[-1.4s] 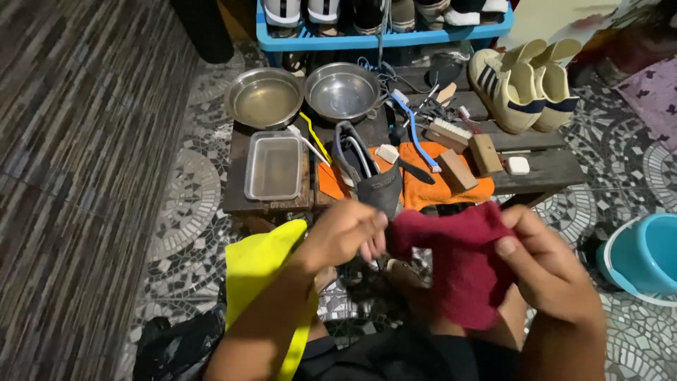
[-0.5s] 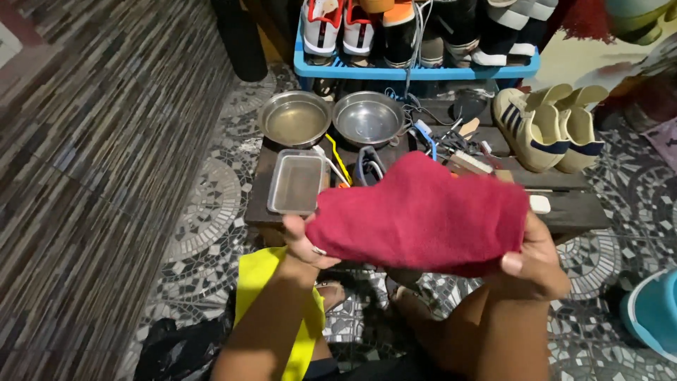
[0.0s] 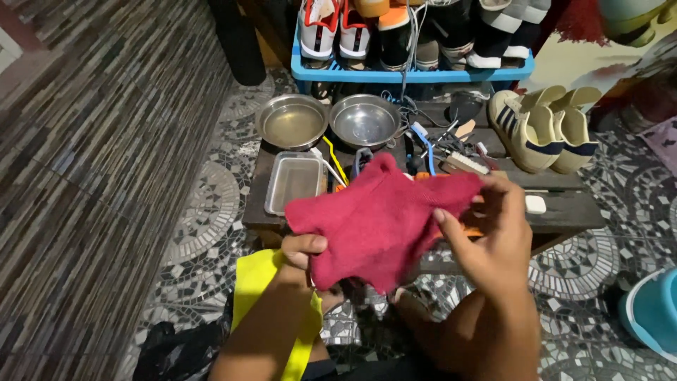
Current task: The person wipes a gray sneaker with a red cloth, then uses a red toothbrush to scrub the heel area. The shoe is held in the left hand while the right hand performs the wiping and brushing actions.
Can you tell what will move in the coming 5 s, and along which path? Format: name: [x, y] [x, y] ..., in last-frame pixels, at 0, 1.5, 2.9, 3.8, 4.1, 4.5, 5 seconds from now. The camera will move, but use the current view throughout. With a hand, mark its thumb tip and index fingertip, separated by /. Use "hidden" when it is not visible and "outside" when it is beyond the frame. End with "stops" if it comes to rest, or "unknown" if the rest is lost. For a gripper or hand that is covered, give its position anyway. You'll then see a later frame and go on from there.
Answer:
red cloth: [376, 222] [363, 218] [445, 220] [424, 202] [412, 207] [425, 201] [417, 214]
left hand: [344, 252]/[356, 236] [305, 167]/[300, 152] [244, 194]/[252, 174] [247, 167]/[281, 164] [254, 142]/[261, 150] [258, 144]/[280, 136] [241, 155]/[266, 154]
right hand: [433, 212]/[480, 182] [441, 210]/[439, 223] [557, 233]/[574, 230] [567, 191]/[572, 186] [573, 194]/[568, 186] [576, 179]/[583, 149] [594, 198]/[586, 197]

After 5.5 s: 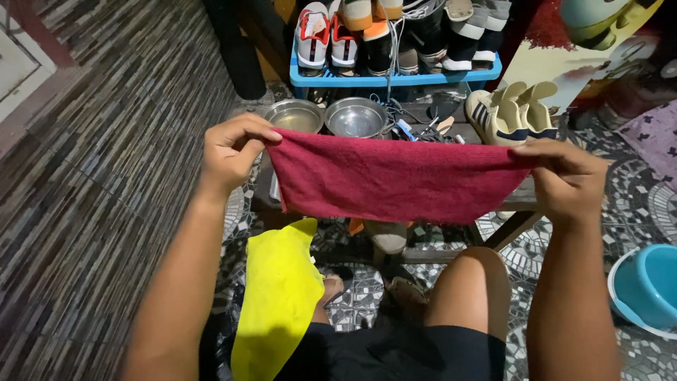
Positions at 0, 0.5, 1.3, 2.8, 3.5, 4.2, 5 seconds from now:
red cloth: [394, 178] [391, 172] [378, 267] [398, 217] [394, 207] [388, 218] [395, 218]
left hand: [264, 138]/[277, 139] [264, 141]/[249, 118] [386, 226]/[394, 208] [340, 173]/[344, 173] [362, 219]/[361, 180] [354, 198]/[355, 177] [373, 223]/[347, 216]
right hand: [538, 165]/[522, 151] [526, 167]/[536, 143] [390, 225]/[401, 213] [432, 232]/[439, 211] [432, 216]/[429, 180] [429, 214]/[424, 193] [412, 226]/[419, 204]

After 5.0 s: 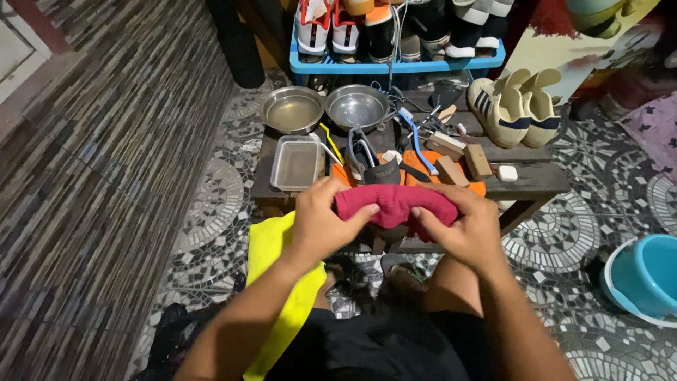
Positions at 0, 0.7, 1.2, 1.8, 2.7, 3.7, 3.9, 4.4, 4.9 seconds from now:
red cloth: [396, 205] [404, 248] [423, 201] [392, 179] [424, 176] [418, 170] [410, 195] [405, 180] [400, 164]
gray sneaker: [372, 167] [372, 167] [372, 167] [369, 155] [372, 170] [370, 164] [372, 161] [362, 145] [370, 167]
left hand: [374, 211]/[347, 204] [410, 296]/[416, 252] [380, 172]/[384, 159] [373, 160]/[384, 166] [370, 160]/[384, 165] [368, 158]/[384, 163] [371, 160]/[384, 166] [371, 160]/[381, 173] [381, 199]/[389, 169]
right hand: [413, 214]/[420, 192] [431, 243]/[403, 230] [416, 226]/[434, 170] [381, 185]/[400, 163] [409, 182]/[429, 164] [405, 182]/[427, 156] [395, 203]/[425, 190] [370, 185]/[368, 185] [402, 177]/[413, 153]

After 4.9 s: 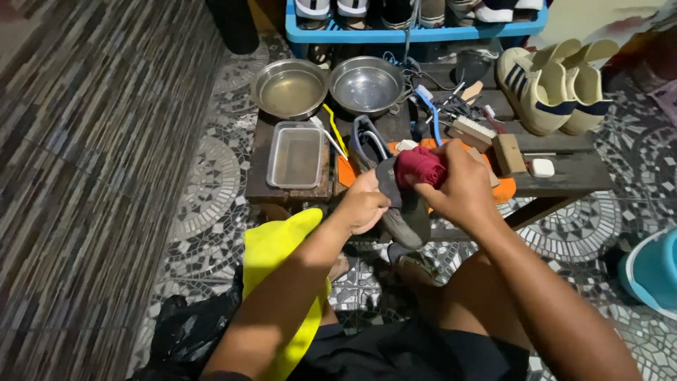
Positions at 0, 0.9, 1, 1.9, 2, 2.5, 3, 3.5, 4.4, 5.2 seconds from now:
red cloth: [420, 167] [440, 142] [440, 171] [445, 172] [439, 178] [444, 172] [394, 177] [455, 162] [417, 160] [433, 153]
left hand: [395, 203]/[405, 169] [400, 203]/[412, 172] [400, 202]/[411, 171] [388, 191]/[403, 157] [391, 191]/[407, 154] [395, 181]/[403, 160] [390, 183]/[404, 161] [395, 178]/[401, 158] [390, 166]/[398, 156] [390, 161]/[401, 150]
right hand: [422, 182]/[437, 154] [440, 163]/[448, 123] [432, 193]/[450, 152] [448, 184]/[449, 152] [435, 191]/[440, 157] [427, 180]/[446, 166] [401, 184]/[403, 155] [446, 166]/[476, 150] [433, 159]/[432, 151] [438, 165]/[438, 149]

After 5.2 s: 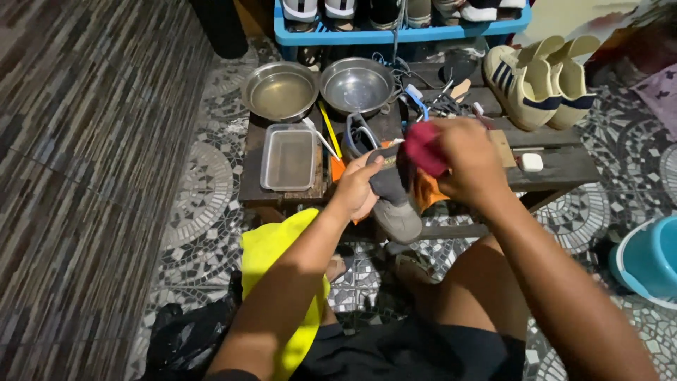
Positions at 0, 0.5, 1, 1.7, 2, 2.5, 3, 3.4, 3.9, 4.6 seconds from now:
red cloth: [425, 148] [415, 175] [425, 174] [406, 181] [449, 165] [418, 172] [420, 175] [460, 159] [413, 177] [402, 191]
right hand: [431, 161]/[430, 145] [419, 188]/[434, 174] [433, 171]/[443, 165] [410, 190]/[416, 183] [436, 181]/[466, 159] [418, 181]/[424, 164] [425, 189]/[431, 172] [451, 150]/[460, 146] [414, 180]/[417, 174] [391, 205]/[417, 185]

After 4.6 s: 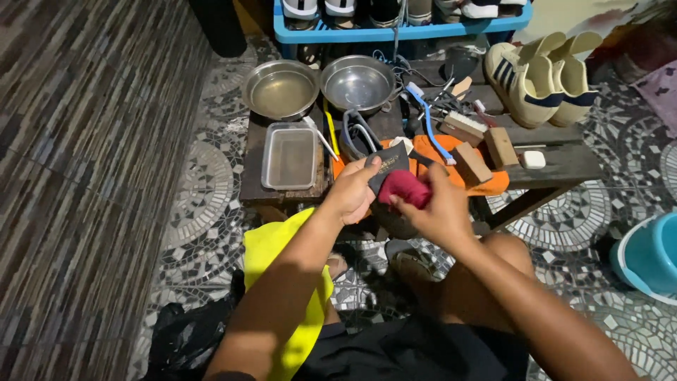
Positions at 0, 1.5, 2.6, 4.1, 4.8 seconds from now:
red cloth: [404, 189] [408, 166] [396, 184] [404, 179] [414, 154]
gray sneaker: [383, 169] [384, 171] [367, 151] [364, 150] [386, 172]
left hand: [378, 157]/[391, 154] [377, 151]/[391, 152] [373, 155]/[389, 154] [377, 193]/[392, 164] [384, 176]/[393, 154]
right hand: [394, 204]/[420, 184] [421, 192]/[417, 181] [397, 197]/[402, 165] [398, 195]/[417, 167] [421, 166]/[416, 158]

